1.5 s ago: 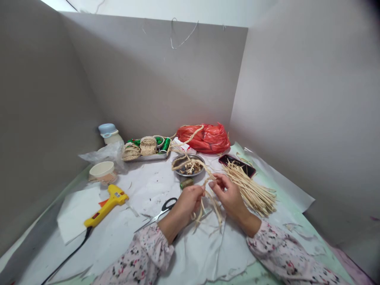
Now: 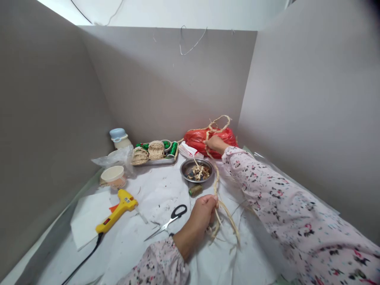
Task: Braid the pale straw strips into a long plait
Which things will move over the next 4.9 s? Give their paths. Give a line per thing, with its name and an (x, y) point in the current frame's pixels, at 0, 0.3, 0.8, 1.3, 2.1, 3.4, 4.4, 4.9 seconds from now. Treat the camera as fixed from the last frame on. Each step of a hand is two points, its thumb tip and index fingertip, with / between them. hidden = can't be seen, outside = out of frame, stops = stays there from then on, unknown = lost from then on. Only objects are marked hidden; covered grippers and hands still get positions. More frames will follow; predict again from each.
left hand: (218, 196)/(215, 207) (216, 194)/(214, 204) (219, 195)/(218, 205) (221, 198)/(220, 206) (216, 201)/(216, 206) (214, 200)/(213, 206) (216, 199)/(217, 207) (219, 204)/(223, 213)

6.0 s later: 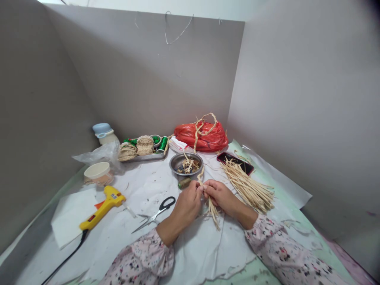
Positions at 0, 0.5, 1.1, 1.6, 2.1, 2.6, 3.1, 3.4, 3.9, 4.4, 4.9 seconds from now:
left hand: (201, 186)/(202, 193) (202, 187)/(199, 197) (201, 187)/(198, 196) (201, 183)/(194, 193) (199, 184)/(198, 188) (197, 181)/(199, 186) (200, 182)/(201, 188) (201, 183)/(200, 190) (201, 183)/(201, 189) (205, 185)/(203, 191) (204, 188)/(203, 196)
right hand: (202, 186)/(206, 194) (203, 189)/(200, 191) (204, 191)/(198, 189) (204, 197)/(198, 197) (205, 197)/(198, 190) (204, 191)/(208, 194) (224, 169)/(223, 166) (206, 187)/(201, 181) (202, 192)/(197, 185) (210, 184)/(205, 182) (205, 188)/(201, 192)

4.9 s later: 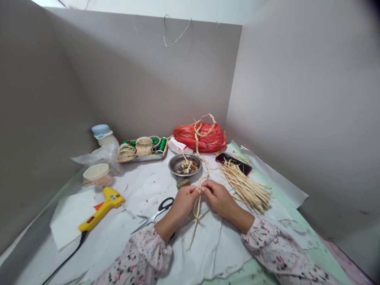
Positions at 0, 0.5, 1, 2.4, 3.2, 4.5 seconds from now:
left hand: (203, 189)/(202, 197) (201, 191)/(203, 199) (195, 188)/(197, 195) (206, 201)/(208, 201) (207, 187)/(205, 194) (202, 189)/(196, 195)
right hand: (204, 189)/(200, 192) (203, 191)/(201, 194) (206, 189)/(206, 191) (209, 185)/(208, 186) (204, 188)/(205, 190) (202, 198)/(200, 197)

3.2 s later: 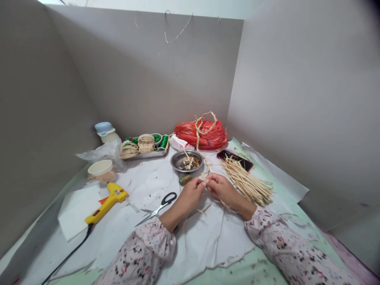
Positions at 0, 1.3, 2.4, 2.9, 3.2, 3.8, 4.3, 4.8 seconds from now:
single pale straw strip: hidden hidden hidden hidden hidden (236, 175) (229, 171) (227, 175)
left hand: (208, 182)/(206, 189) (203, 184)/(197, 190) (202, 181)/(202, 187) stops
right hand: (205, 183)/(206, 185) (203, 192)/(201, 192) (238, 181)/(236, 181) (241, 181)/(239, 183) (237, 183)/(236, 183) (227, 174)/(228, 179) (217, 169)/(218, 169) (219, 177)/(220, 182)

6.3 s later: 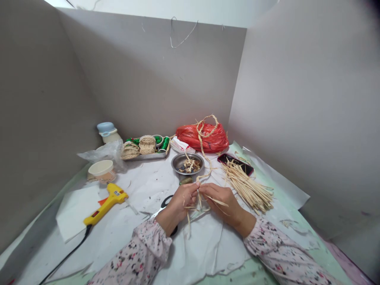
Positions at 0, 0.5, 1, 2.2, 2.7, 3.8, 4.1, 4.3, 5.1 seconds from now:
single pale straw strip: (214, 200) (213, 205) (198, 210) hidden hidden hidden hidden hidden hidden
left hand: (203, 182)/(197, 191) (203, 183)/(198, 190) (208, 188)/(202, 195) (205, 191)/(204, 196) (204, 190)/(204, 197) (202, 187)/(203, 194) (207, 194)/(207, 197) (208, 197)/(207, 200) (197, 178)/(197, 181)
right hand: (205, 195)/(197, 194) (204, 197)/(196, 196) (208, 187)/(203, 190) (207, 190)/(205, 193) (205, 189)/(205, 193) (207, 185)/(208, 190) (208, 183)/(208, 188) (208, 181)/(208, 186) (209, 181)/(211, 187)

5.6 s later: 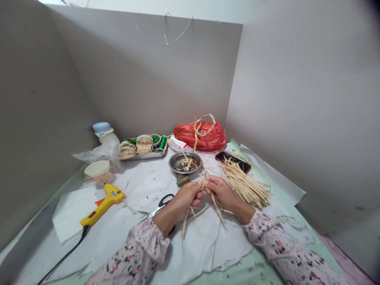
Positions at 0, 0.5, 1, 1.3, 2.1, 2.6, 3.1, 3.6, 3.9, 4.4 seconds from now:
left hand: (206, 182)/(205, 191) (208, 184)/(201, 196) (199, 186)/(197, 194) (199, 187)/(197, 194) (202, 183)/(199, 190) (200, 182)/(200, 188) (201, 185)/(201, 191) stops
right hand: (203, 183)/(206, 188) (203, 186)/(204, 190) (204, 184)/(205, 190) (201, 189)/(200, 193) (200, 197)/(200, 201) (218, 184)/(223, 187) (218, 187)/(223, 189) (216, 191)/(223, 194) (222, 187)/(223, 191) (238, 187)/(239, 192)

